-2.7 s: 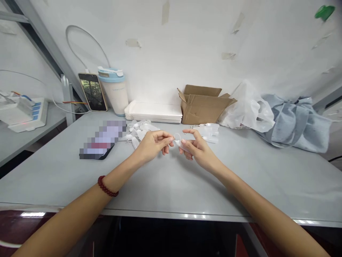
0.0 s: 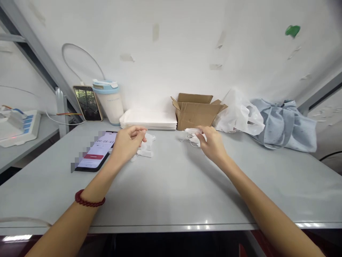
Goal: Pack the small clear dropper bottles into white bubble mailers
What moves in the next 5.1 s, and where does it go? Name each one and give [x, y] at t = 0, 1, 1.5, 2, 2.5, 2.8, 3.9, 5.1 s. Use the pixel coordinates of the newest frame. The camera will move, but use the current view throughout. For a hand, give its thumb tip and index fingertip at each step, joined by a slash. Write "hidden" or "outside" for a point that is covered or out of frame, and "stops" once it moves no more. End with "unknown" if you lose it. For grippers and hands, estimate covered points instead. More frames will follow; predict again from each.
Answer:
small clear dropper bottle: [194, 138] [176, 142] [176, 142] [176, 141] [176, 143] stops
left hand: [148, 132]/[148, 132] [163, 141]/[163, 139] [164, 142]/[164, 144] [163, 140]/[163, 142] [163, 141]/[164, 143] [163, 142]/[164, 144] [169, 145]/[170, 141] [166, 146]/[165, 149]
right hand: [198, 133]/[194, 129] [183, 140]/[182, 148] [183, 140]/[182, 149] stops

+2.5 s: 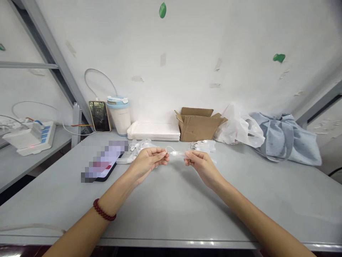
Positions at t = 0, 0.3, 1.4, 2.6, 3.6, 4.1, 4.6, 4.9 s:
small clear dropper bottle: [180, 154] [179, 155] [180, 155] [181, 156] [180, 158] [152, 146] [161, 155] [169, 158]
left hand: [167, 152]/[169, 154] [168, 153]/[169, 155] [173, 157]/[174, 152] [170, 157]/[169, 160] [172, 157]/[169, 163] [153, 146]/[151, 148] [161, 162]/[157, 168] [162, 158]/[156, 166]
right hand: [187, 151]/[188, 163] [186, 152]/[188, 163] [188, 153]/[187, 161] [187, 153]/[187, 162] [185, 154]/[188, 168] [195, 151]/[195, 152] [200, 156]/[197, 153] [202, 155]/[197, 152]

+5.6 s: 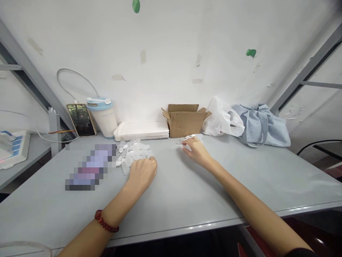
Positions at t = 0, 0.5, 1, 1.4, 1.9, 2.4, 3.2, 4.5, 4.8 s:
small clear dropper bottle: [185, 146] [181, 148] [168, 153] [172, 153] [170, 154] [170, 155] [168, 161] [160, 159] [152, 156]
small clear dropper bottle: hidden [187, 163] [167, 186] stops
left hand: [154, 160]/[150, 167] [155, 156]/[153, 160] [161, 157]/[163, 153] [162, 158]/[164, 159] [166, 155]/[164, 160] [166, 157]/[164, 163] [167, 162]/[165, 167] [157, 159]/[155, 165] [147, 153]/[146, 158]
right hand: [184, 149]/[181, 146] [178, 150]/[177, 147] [173, 154]/[167, 154] [174, 152]/[168, 153] [173, 155]/[167, 153] [173, 158]/[166, 151] [170, 164]/[164, 156] [168, 163]/[167, 151] [163, 174]/[162, 164]

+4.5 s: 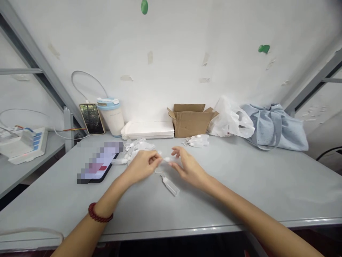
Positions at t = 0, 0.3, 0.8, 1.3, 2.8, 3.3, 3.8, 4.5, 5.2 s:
small clear dropper bottle: [165, 159] [157, 156] hidden hidden hidden hidden hidden hidden hidden
small clear dropper bottle: [170, 186] [170, 186] [174, 174] [181, 160] [177, 163] [174, 164] [178, 159] [175, 161] [173, 158]
left hand: [161, 159]/[160, 164] [153, 152]/[151, 157] [163, 156]/[161, 162] [167, 158]/[164, 168] [168, 153]/[166, 166] [168, 159]/[166, 170] [162, 149]/[162, 160] [169, 159]/[166, 169] [166, 159]/[166, 163]
right hand: [172, 163]/[172, 151] [167, 174]/[167, 164] [172, 176]/[176, 176] [176, 161]/[176, 159] [175, 165]/[174, 165] [173, 168]/[175, 171] [175, 160]/[174, 159] [174, 163]/[175, 163] [175, 160]/[172, 159]

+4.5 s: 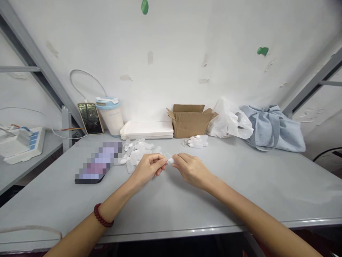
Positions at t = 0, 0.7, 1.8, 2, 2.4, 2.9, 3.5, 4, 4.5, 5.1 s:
small clear dropper bottle: [174, 161] [173, 159] [157, 159] [157, 159] hidden hidden hidden hidden hidden hidden
small clear dropper bottle: hidden hidden [192, 144] [191, 144] [180, 150] [178, 153] [177, 154] [176, 159] [174, 159] [177, 159]
left hand: [168, 159]/[165, 169] [165, 159]/[166, 163] [151, 148]/[146, 155] [156, 149]/[152, 156] [164, 154]/[164, 160] [165, 154]/[163, 163] [164, 154]/[162, 164] [167, 159]/[164, 167] stops
right hand: [174, 163]/[174, 164] [174, 160]/[172, 159] [196, 145]/[190, 142] [189, 144]/[186, 140] [179, 152]/[176, 147] [177, 155]/[173, 151] [176, 155]/[172, 153] [176, 158]/[171, 159] [176, 161]/[171, 161] [175, 159]/[173, 159]

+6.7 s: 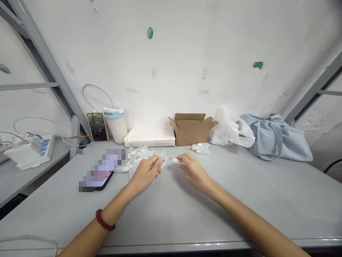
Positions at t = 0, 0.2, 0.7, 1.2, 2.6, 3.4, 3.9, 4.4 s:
small clear dropper bottle: [180, 162] [178, 164] [175, 164] [173, 166] [172, 169] [171, 169] [173, 167] [171, 166]
left hand: [163, 158]/[163, 168] [166, 162]/[165, 172] [165, 158]/[162, 168] [164, 158]/[162, 168] [168, 165]/[163, 173] [168, 163]/[163, 172] [165, 160]/[161, 169] [163, 158]/[159, 165]
right hand: [181, 165]/[175, 161] [180, 166]/[174, 163] [177, 168]/[171, 163] [177, 169]/[170, 165] [180, 171]/[170, 170] [177, 172]/[168, 169] [172, 171]/[170, 162] [174, 170]/[169, 166]

